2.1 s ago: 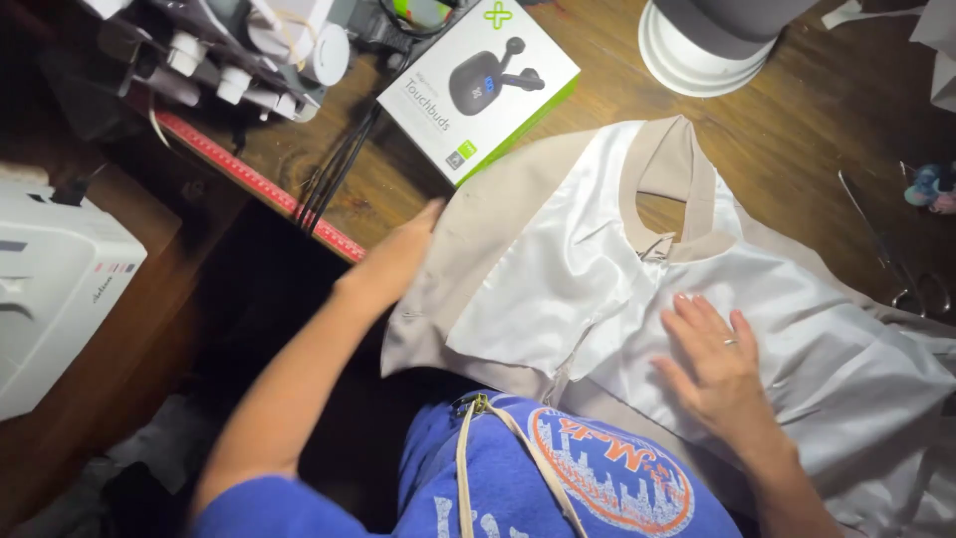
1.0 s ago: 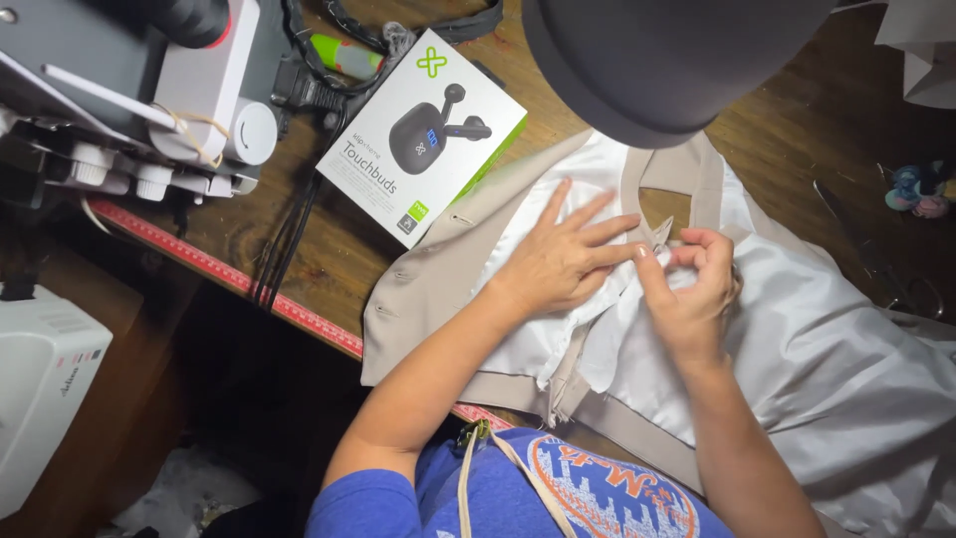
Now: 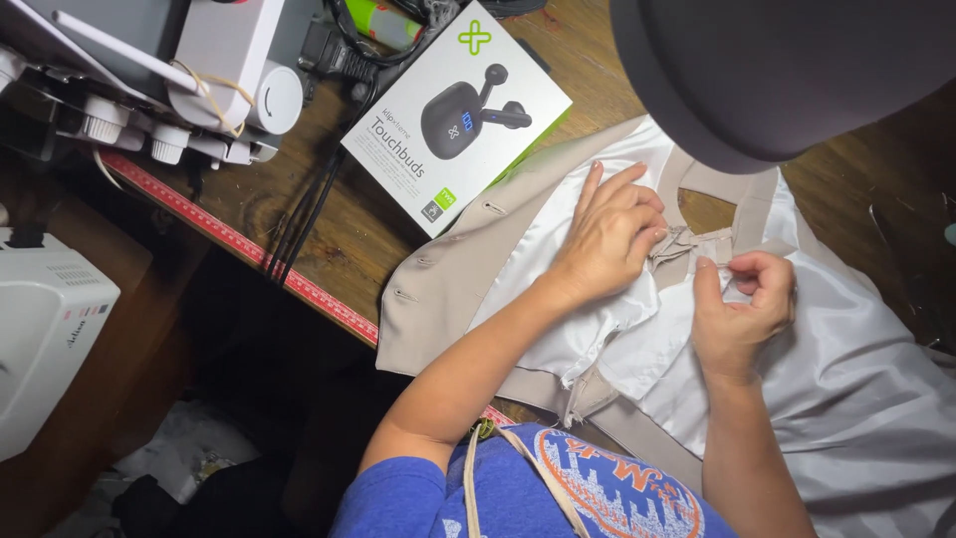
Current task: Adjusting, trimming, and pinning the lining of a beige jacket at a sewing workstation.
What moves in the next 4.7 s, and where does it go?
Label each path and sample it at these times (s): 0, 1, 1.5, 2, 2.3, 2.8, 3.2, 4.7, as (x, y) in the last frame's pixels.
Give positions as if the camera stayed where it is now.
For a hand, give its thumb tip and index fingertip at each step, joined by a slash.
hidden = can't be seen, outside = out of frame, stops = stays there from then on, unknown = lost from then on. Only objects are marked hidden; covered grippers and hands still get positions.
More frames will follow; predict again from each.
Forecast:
beige jacket with white satin lining: (724, 344) (733, 340) (741, 352) (769, 395) (736, 375) (730, 376) (737, 335) (745, 371)
left hand: (660, 231)/(658, 237) (664, 212)/(673, 224) (658, 277)/(663, 196) (766, 444)/(803, 370) (729, 359)/(726, 308) (744, 320)/(749, 333) outside (693, 331)/(686, 276)
right hand: (712, 261)/(739, 268) (738, 248)/(724, 232) unknown

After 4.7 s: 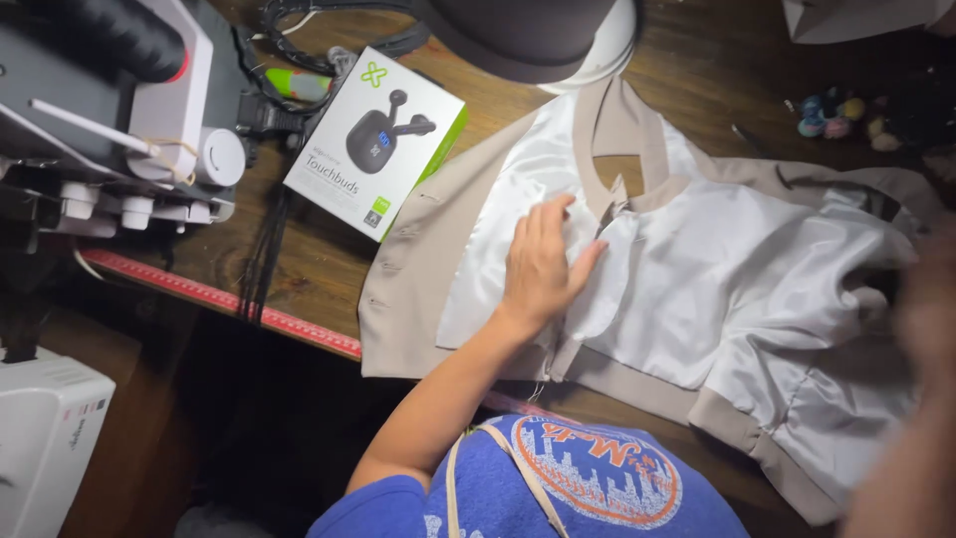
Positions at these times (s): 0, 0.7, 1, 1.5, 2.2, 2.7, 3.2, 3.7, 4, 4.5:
beige jacket with white satin lining: (680, 284) (660, 272) (658, 268) (669, 268) stops
left hand: (610, 250)/(587, 203) (570, 185)/(575, 177) (573, 178)/(571, 174) (587, 182)/(593, 167) (589, 160)/(588, 153) (581, 176)/(589, 184) (591, 191)/(597, 178) (588, 191)/(601, 184) (588, 192)/(605, 180) (584, 195)/(598, 188)
right hand: (858, 246)/(850, 206) (613, 212)/(616, 199) (600, 210)/(597, 191) (613, 200)/(614, 178) (623, 197)/(603, 184) (635, 196)/(624, 195) (628, 193)/(630, 190) (637, 182)/(646, 159) (633, 181)/(646, 159) (624, 185)/(638, 167)

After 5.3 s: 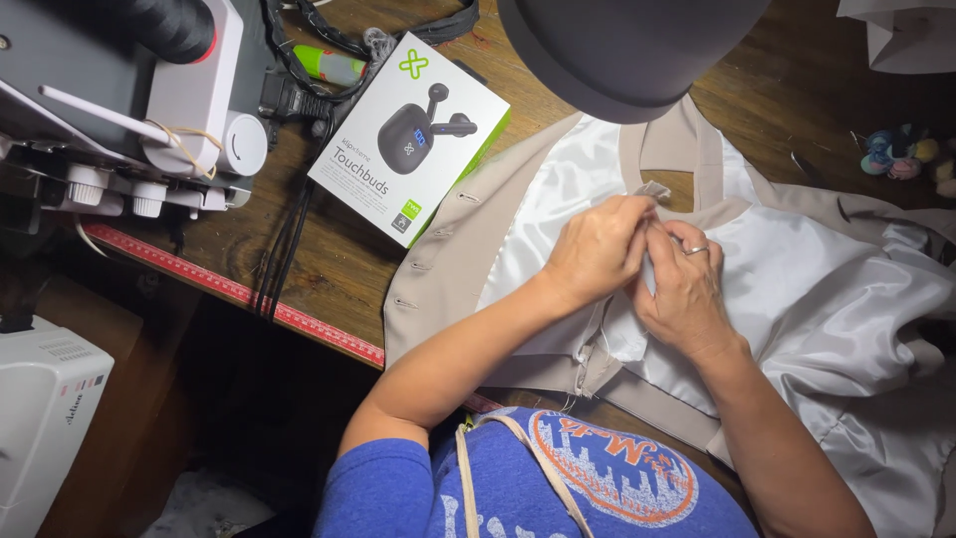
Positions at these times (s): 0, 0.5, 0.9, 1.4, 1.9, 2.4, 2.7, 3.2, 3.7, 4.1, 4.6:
beige jacket with white satin lining: (714, 306) (715, 308) (712, 304) (719, 320) (701, 322) (704, 317) (700, 310) stops
silver metal scissors: (795, 169) (814, 176) (764, 275) (681, 438) (611, 348) (616, 325) (616, 302) (624, 289) (627, 280) (628, 271) (627, 269)
left hand: (639, 224)/(649, 210) (645, 217)/(623, 197) (638, 213)/(627, 210) (633, 225)/(633, 209) (635, 226)/(629, 215) (631, 221)/(643, 208) (631, 229)/(643, 209) (635, 230)/(640, 206) stops
right hand: (635, 265)/(641, 227) (797, 182)/(826, 184) (884, 191)/(901, 174) (719, 429)/(680, 417) (621, 381)/(592, 345) (608, 337)/(592, 331) (598, 315)/(593, 313) (596, 298)/(588, 320) (599, 292)/(592, 307) (597, 283)/(591, 304) (593, 278)/(588, 304)

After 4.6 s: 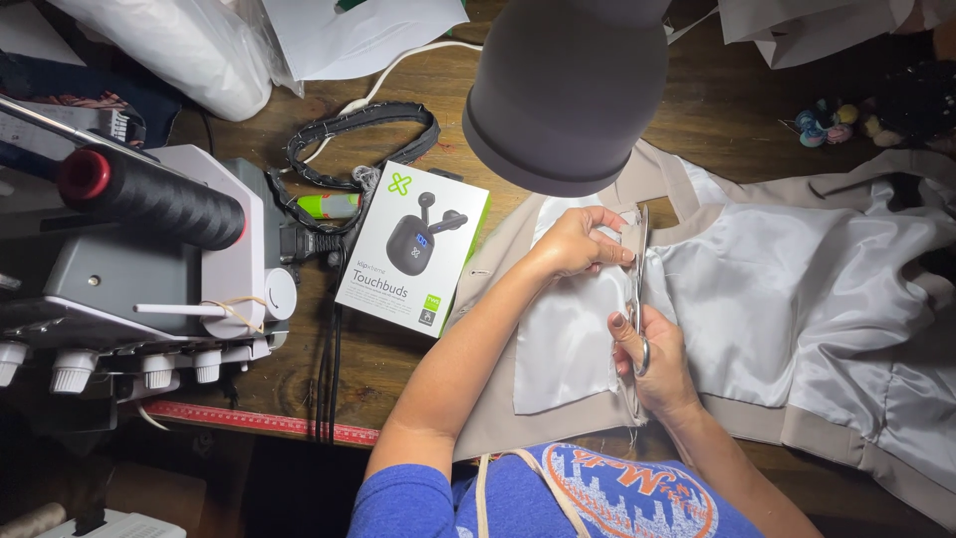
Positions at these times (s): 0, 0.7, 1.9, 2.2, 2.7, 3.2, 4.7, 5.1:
silver metal scissors: (639, 293) (639, 292) (632, 288) (635, 286) (636, 290) (631, 294) (635, 277) (661, 326)
left hand: (634, 261)/(625, 236) (622, 240)/(620, 248) (617, 239)/(615, 251) (619, 238)/(614, 252) (618, 237)/(614, 249) (618, 238)/(613, 250) (616, 242)/(617, 249) (601, 244)/(597, 253)
right hand: (613, 309)/(617, 334) (619, 310)/(618, 332) (618, 305)/(616, 328) (629, 301)/(616, 326) (633, 306)/(618, 330) (613, 315)/(616, 336) (617, 295)/(622, 320) (654, 373)/(660, 366)

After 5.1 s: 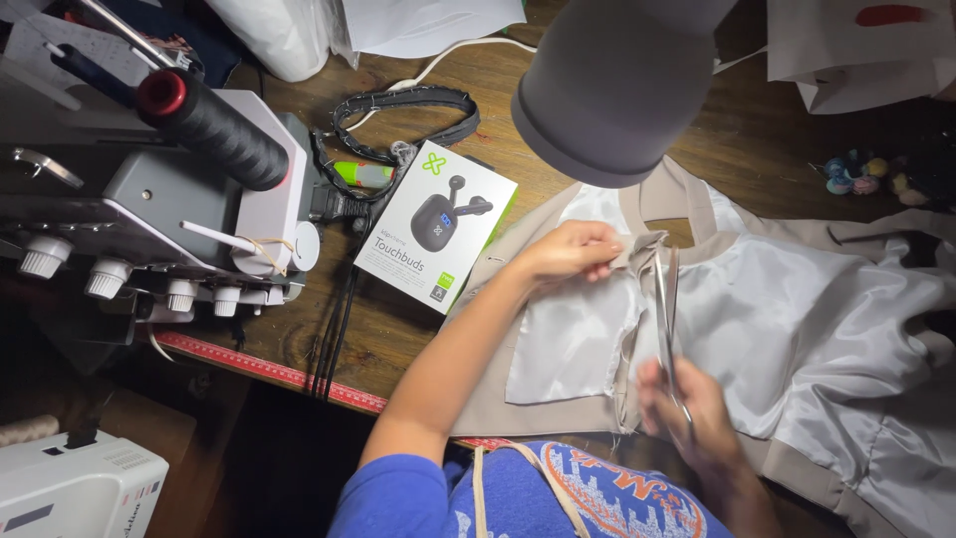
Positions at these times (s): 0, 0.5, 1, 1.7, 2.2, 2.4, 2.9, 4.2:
beige jacket with white satin lining: (717, 317) (734, 332) (745, 342) (727, 343) (724, 341) (723, 341) (728, 347) (735, 343)
small beige fabric scrap: (621, 254) (379, 346) (361, 314) stops
left hand: (620, 253)/(615, 261) (388, 334)/(399, 345) (665, 376)/(643, 314) (555, 300)/(554, 263) (633, 342)/(635, 301) (650, 326)/(618, 273) (662, 300)/(667, 251) (651, 350)/(671, 250)

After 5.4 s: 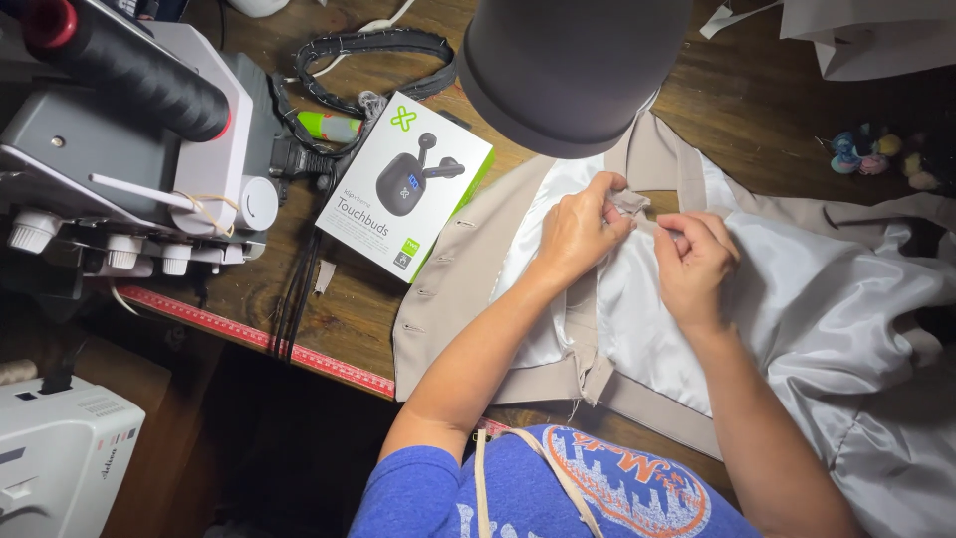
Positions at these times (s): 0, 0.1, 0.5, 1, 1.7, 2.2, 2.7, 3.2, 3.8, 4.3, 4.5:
left hand: (626, 226)/(622, 190) (624, 228)/(619, 184) (623, 232)/(616, 173) (635, 209)/(628, 190) (628, 201)/(618, 212) (617, 228)/(623, 227) (634, 203)/(662, 188) (634, 230)/(632, 220) (640, 219)/(640, 215) stops
right hand: (662, 231)/(662, 226) (653, 229)/(659, 217) (648, 225)/(651, 215) (645, 224)/(646, 218) (648, 235)/(633, 223) (657, 237)/(647, 226) (644, 226)/(653, 214) stops

